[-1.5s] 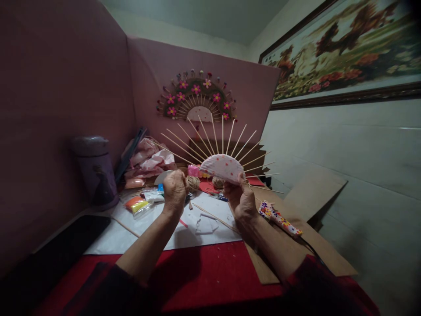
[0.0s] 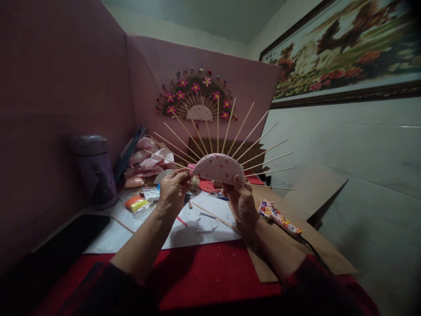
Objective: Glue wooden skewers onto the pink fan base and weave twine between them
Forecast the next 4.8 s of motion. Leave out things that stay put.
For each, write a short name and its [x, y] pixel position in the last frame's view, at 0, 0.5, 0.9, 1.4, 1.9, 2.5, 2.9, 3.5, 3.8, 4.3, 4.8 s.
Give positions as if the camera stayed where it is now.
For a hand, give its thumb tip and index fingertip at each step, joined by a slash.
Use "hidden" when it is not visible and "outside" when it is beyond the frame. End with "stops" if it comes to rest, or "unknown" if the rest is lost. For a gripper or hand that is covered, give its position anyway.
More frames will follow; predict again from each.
left hand: [192, 172]/[188, 171] [194, 176]/[189, 175] [203, 180]/[197, 181] [197, 192]/[197, 183] [196, 197]/[201, 183] [207, 209]/[213, 194] [204, 208]/[211, 202] [203, 202]/[207, 200] [208, 200]/[207, 205] [202, 205]/[207, 202] [205, 206]/[209, 206]

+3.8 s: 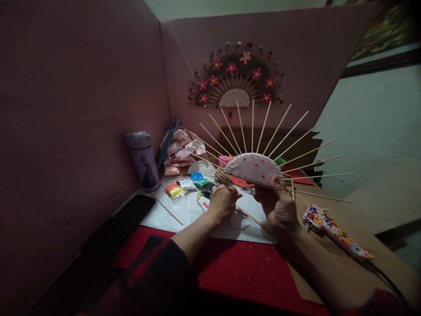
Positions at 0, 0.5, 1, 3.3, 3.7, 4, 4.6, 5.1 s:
right hand: [275, 175]/[266, 178] [273, 175]/[265, 177] [273, 175]/[265, 176] [273, 174]/[266, 180] [266, 176]/[261, 178] [270, 176]/[259, 180] [266, 173]/[258, 179] [265, 174]/[258, 182]

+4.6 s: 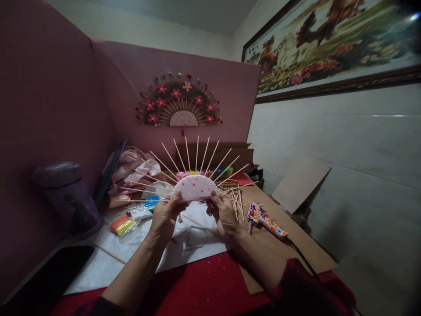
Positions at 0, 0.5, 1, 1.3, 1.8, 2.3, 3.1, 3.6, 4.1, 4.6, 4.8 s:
pink fan base with wooden skewers: [196, 187] [198, 193] [197, 194] [195, 194] [194, 191] [187, 181] [180, 179] [178, 184] stops
ball of brown twine: hidden hidden hidden hidden hidden [209, 187] [205, 184] [214, 191] [227, 185] [219, 185] [206, 190]
left hand: [182, 192]/[182, 193] [180, 190]/[191, 200] [188, 196]/[192, 205] [190, 197]/[194, 208] [188, 196]/[193, 207] [183, 185]/[185, 190] [177, 185]/[180, 190] [179, 188]/[190, 191] [176, 187]/[179, 183] [175, 189]/[182, 188] [183, 193]/[193, 195]
right hand: [212, 191]/[208, 196] [212, 190]/[209, 198] [210, 192]/[203, 203] [206, 195]/[205, 200] [207, 195]/[202, 203] [221, 187]/[217, 189] [204, 189]/[204, 181] [220, 185]/[208, 182] [227, 177]/[229, 178] [218, 189]/[218, 179] [208, 195]/[204, 185]

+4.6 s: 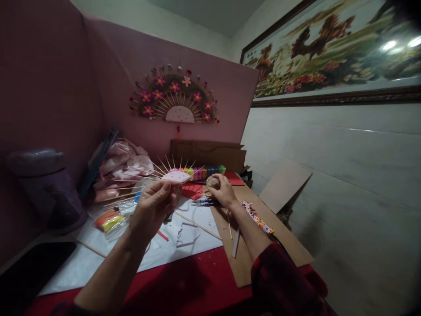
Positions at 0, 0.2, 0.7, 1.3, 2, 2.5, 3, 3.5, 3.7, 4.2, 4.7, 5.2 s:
ball of brown twine: [212, 183] [200, 187] [193, 188] stops
left hand: [171, 185]/[178, 184] [179, 189]/[189, 191] [180, 188]/[184, 184] [188, 197]/[186, 210] [183, 202]/[185, 209] [184, 196]/[178, 209] [188, 196]/[186, 204] [190, 200]/[190, 201] [188, 197]/[185, 200] [182, 191]/[181, 192] [187, 201]/[191, 201] [187, 199]/[189, 202]
right hand: [211, 187]/[212, 177] [201, 193]/[197, 183] [173, 231]/[170, 242] [214, 183]/[207, 193] [184, 203]/[182, 202] [188, 200]/[186, 195] [191, 196]/[194, 202] [192, 199]/[191, 203] [194, 196]/[193, 200] [195, 194]/[196, 198] [191, 195]/[191, 198] [192, 194]/[192, 197]

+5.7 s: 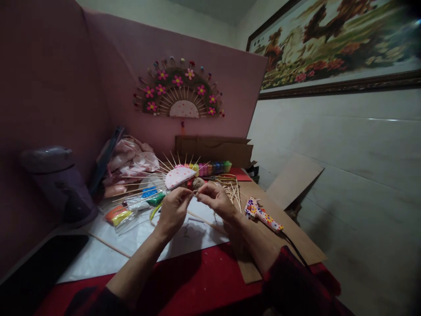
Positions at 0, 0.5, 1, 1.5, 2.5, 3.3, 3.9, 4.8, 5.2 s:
left hand: [193, 194]/[194, 196] [195, 200]/[192, 203] [193, 199]/[196, 201] [194, 197]/[198, 199] [190, 200]/[203, 191] [197, 194]/[195, 196] [190, 190]/[188, 194] [196, 194]/[192, 197] [192, 190]/[188, 194]
right hand: [196, 195]/[199, 197] [197, 206]/[197, 206] [197, 200]/[197, 202] [197, 196]/[196, 198] [199, 192]/[198, 193] [197, 198]/[200, 200] [195, 200]/[198, 202] [194, 197]/[197, 201] [196, 192]/[194, 200]

